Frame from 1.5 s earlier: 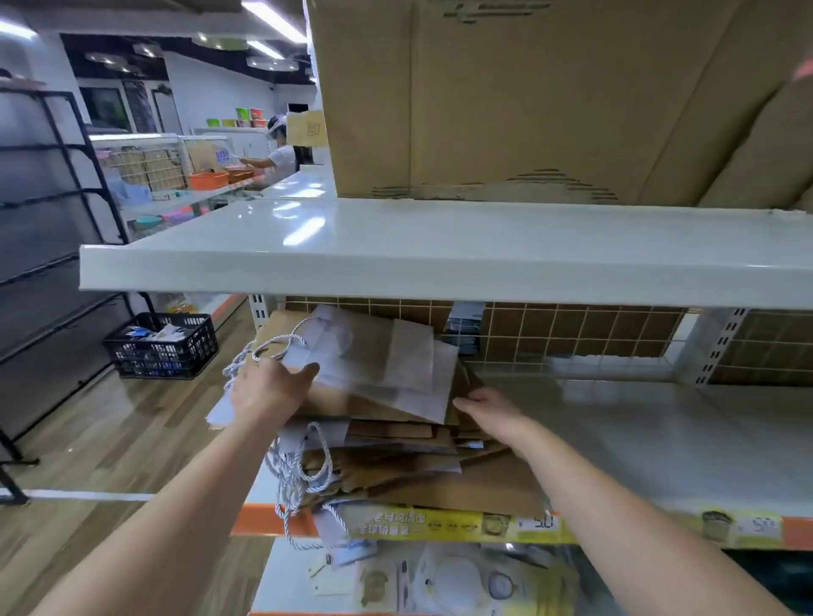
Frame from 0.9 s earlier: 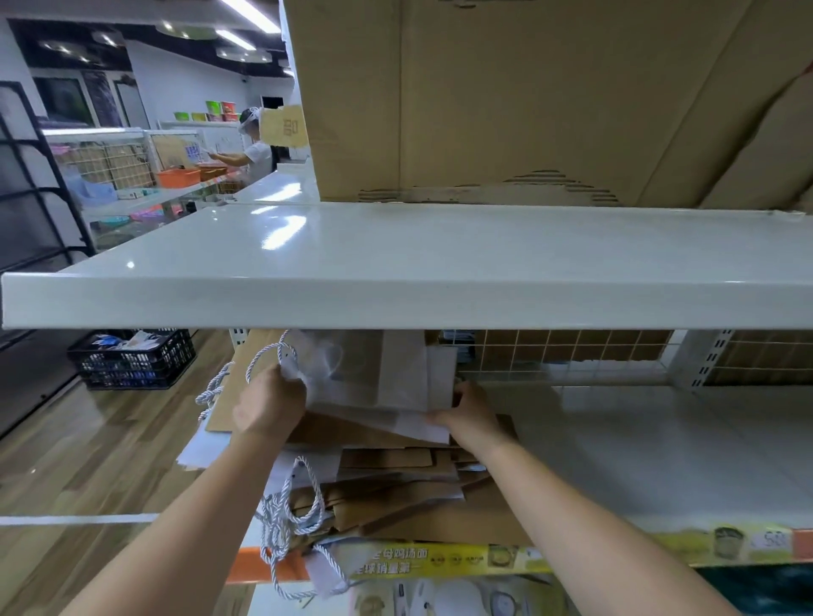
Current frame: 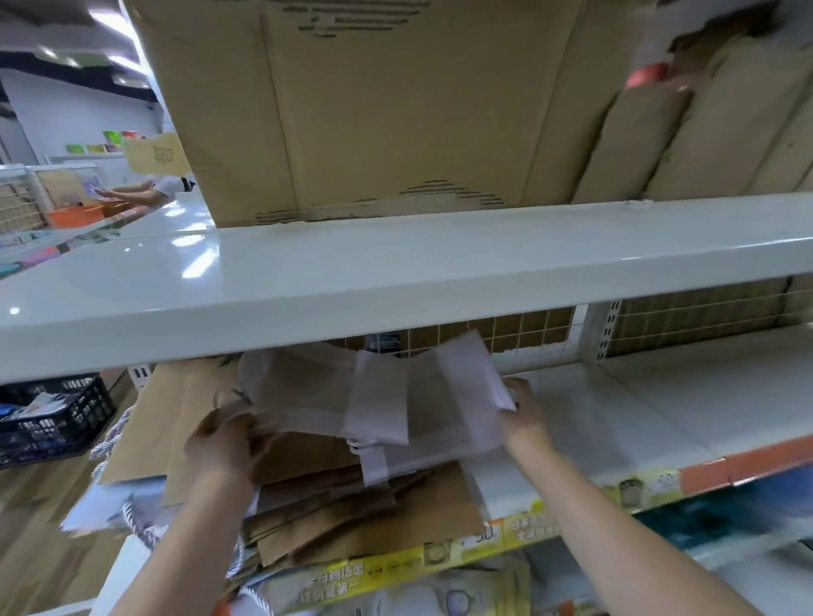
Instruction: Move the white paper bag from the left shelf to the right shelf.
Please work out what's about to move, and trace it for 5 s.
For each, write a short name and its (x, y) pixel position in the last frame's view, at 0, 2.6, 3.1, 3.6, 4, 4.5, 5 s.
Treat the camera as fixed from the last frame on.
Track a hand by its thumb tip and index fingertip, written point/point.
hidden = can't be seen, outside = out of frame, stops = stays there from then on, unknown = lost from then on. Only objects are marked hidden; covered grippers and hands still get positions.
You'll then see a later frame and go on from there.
translucent white paper bag: (327, 394) hidden outside outside stops
translucent white paper bag: (438, 408) hidden outside outside outside hidden hidden

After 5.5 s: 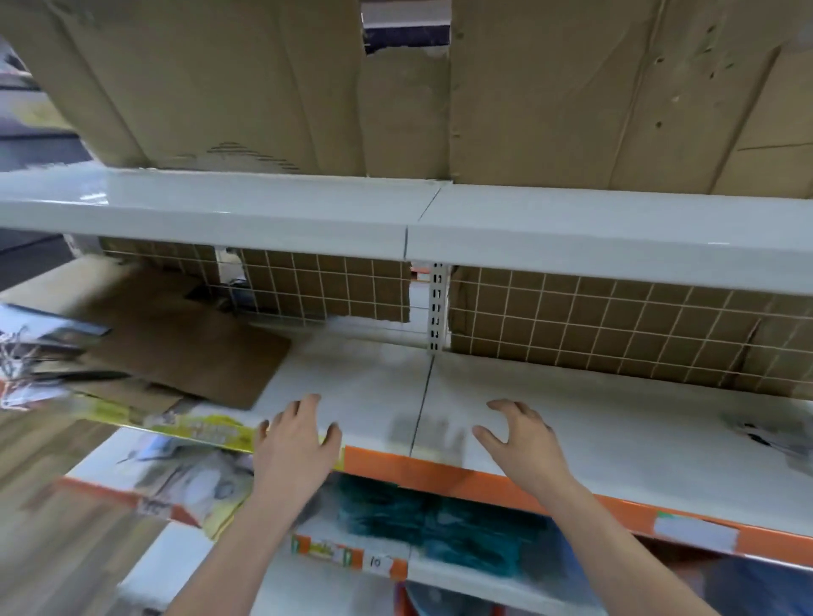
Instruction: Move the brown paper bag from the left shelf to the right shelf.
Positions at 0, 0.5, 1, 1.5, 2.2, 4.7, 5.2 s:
brown paper bag: (91, 290) (91, 290) (91, 290) (91, 290) (115, 301) hidden hidden
brown paper bag: (197, 349) (197, 349) (197, 349) (197, 349) (201, 358) (574, 435) (627, 442)
left hand: (333, 421)/(316, 395) (218, 396)/(205, 377) (126, 342)/(113, 328) (61, 315)/(54, 303) (56, 302)/(6, 291) unknown
right hand: (474, 422)/(485, 399) (348, 386)/(362, 366) (268, 361)/(284, 344) (192, 361)/(240, 359) (202, 378)/(275, 368) (669, 509)/(694, 488) (729, 484)/(735, 474)

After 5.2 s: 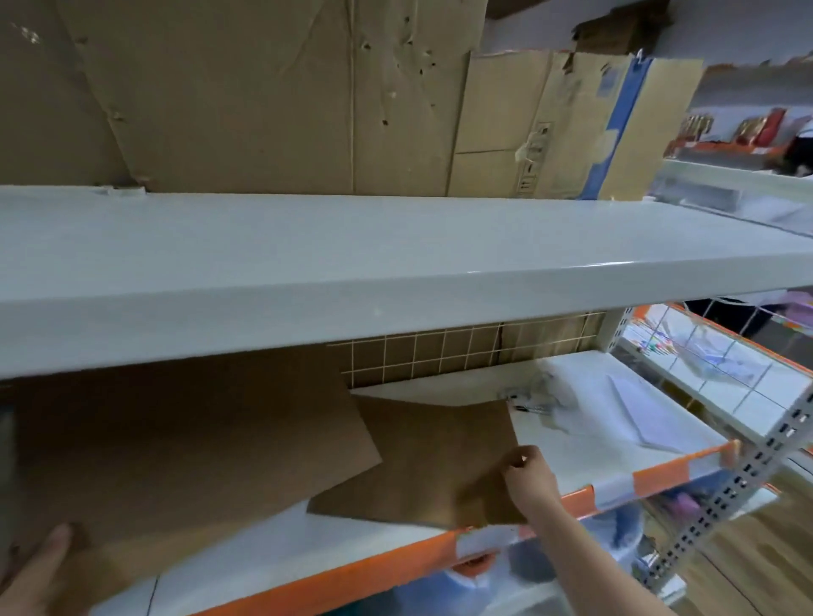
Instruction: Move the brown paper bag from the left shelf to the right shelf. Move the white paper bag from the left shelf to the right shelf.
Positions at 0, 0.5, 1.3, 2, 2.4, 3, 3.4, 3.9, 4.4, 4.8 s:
brown paper bag: hidden (394, 449) (425, 444) (442, 439) stops
brown paper bag: (426, 462) (489, 431) (486, 483) (500, 508) hidden hidden hidden hidden hidden hidden
right hand: (509, 469)/(512, 456) (515, 427)/(510, 426) (500, 441)/(494, 418) (342, 496)/(344, 465) outside/(114, 560) outside outside outside outside outside

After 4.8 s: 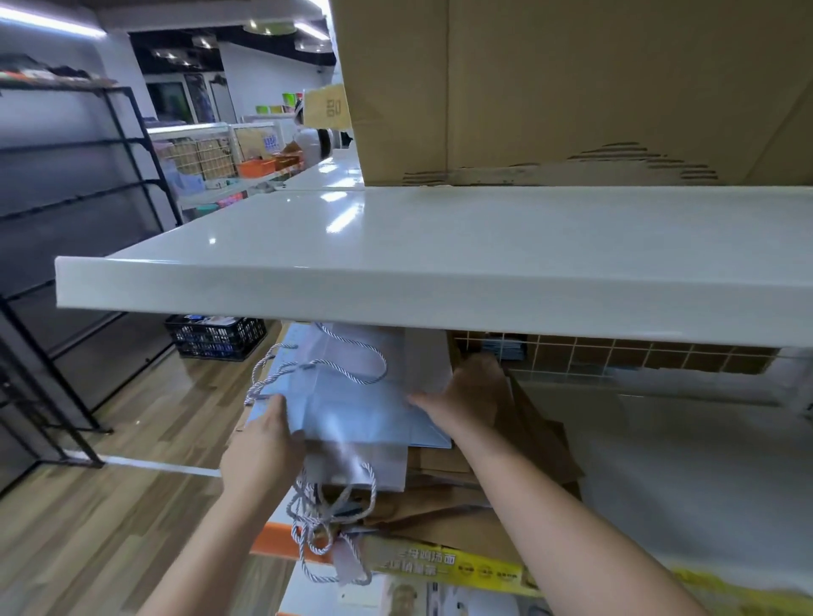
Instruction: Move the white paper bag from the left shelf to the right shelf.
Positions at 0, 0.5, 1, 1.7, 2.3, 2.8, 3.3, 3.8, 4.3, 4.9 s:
translucent white bag with rope handles: (346, 413) (350, 432) (378, 423) (603, 447) (812, 505) outside outside outside outside outside
translucent white bag with rope handles: (384, 365) (397, 375) (509, 399) (770, 502) outside outside outside outside outside outside
left hand: (293, 425)/(277, 421) (286, 441)/(289, 418) (308, 434)/(324, 408) (534, 474)/(527, 455) (736, 545)/(728, 529) unknown
right hand: (399, 392)/(445, 382) (422, 424)/(454, 398) (573, 426)/(583, 401) outside outside outside outside outside outside outside

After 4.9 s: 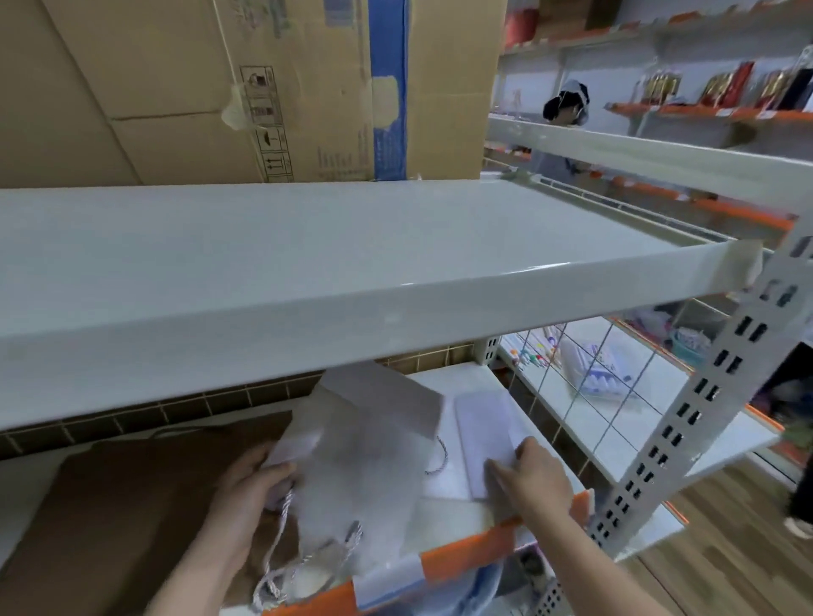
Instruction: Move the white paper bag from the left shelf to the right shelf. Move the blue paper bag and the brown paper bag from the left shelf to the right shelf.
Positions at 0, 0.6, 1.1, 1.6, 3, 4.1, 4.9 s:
translucent white bag with rope handles: (362, 460) (435, 453) (441, 461) (443, 463) hidden hidden hidden
translucent white bag with rope handles: (460, 447) (490, 436) (487, 444) (487, 444) hidden hidden hidden
left hand: (293, 469)/(297, 448) (404, 437)/(392, 424) (389, 465)/(368, 439) (168, 540)/(156, 505) unknown
right hand: (491, 459)/(514, 458) (493, 447)/(480, 442) (476, 446)/(478, 442) (367, 478)/(369, 438) outside unknown

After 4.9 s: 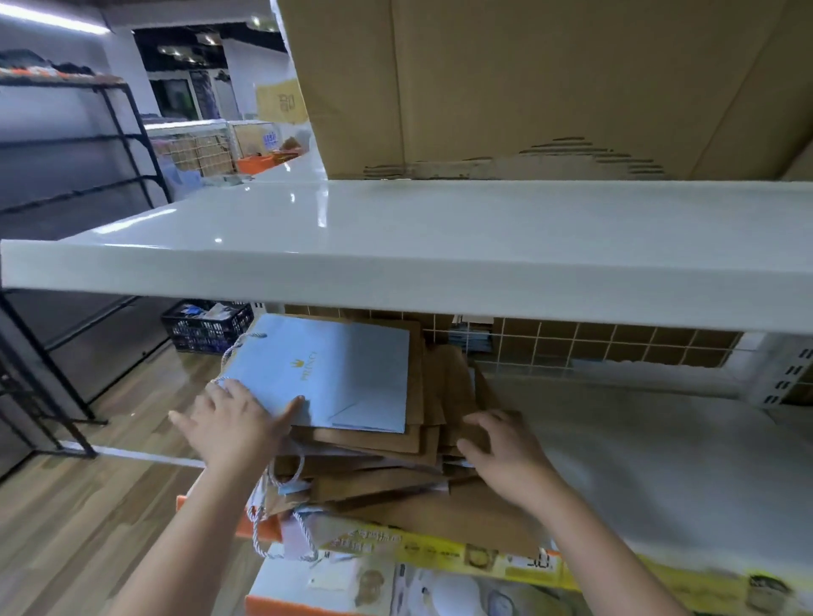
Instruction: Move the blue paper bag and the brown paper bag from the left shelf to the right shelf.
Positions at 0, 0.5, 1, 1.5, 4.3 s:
blue paper bag: (324, 372) (329, 377) (309, 380) (365, 386) hidden
brown paper bag: (394, 425) (394, 425) (409, 386) (483, 425) hidden
left hand: (302, 393)/(219, 384) (253, 385)/(233, 395) (224, 387)/(221, 384) (298, 396)/(295, 393) unknown
right hand: (458, 435)/(460, 411) (420, 398)/(430, 393) (413, 400)/(441, 383) (539, 471)/(555, 433) unknown

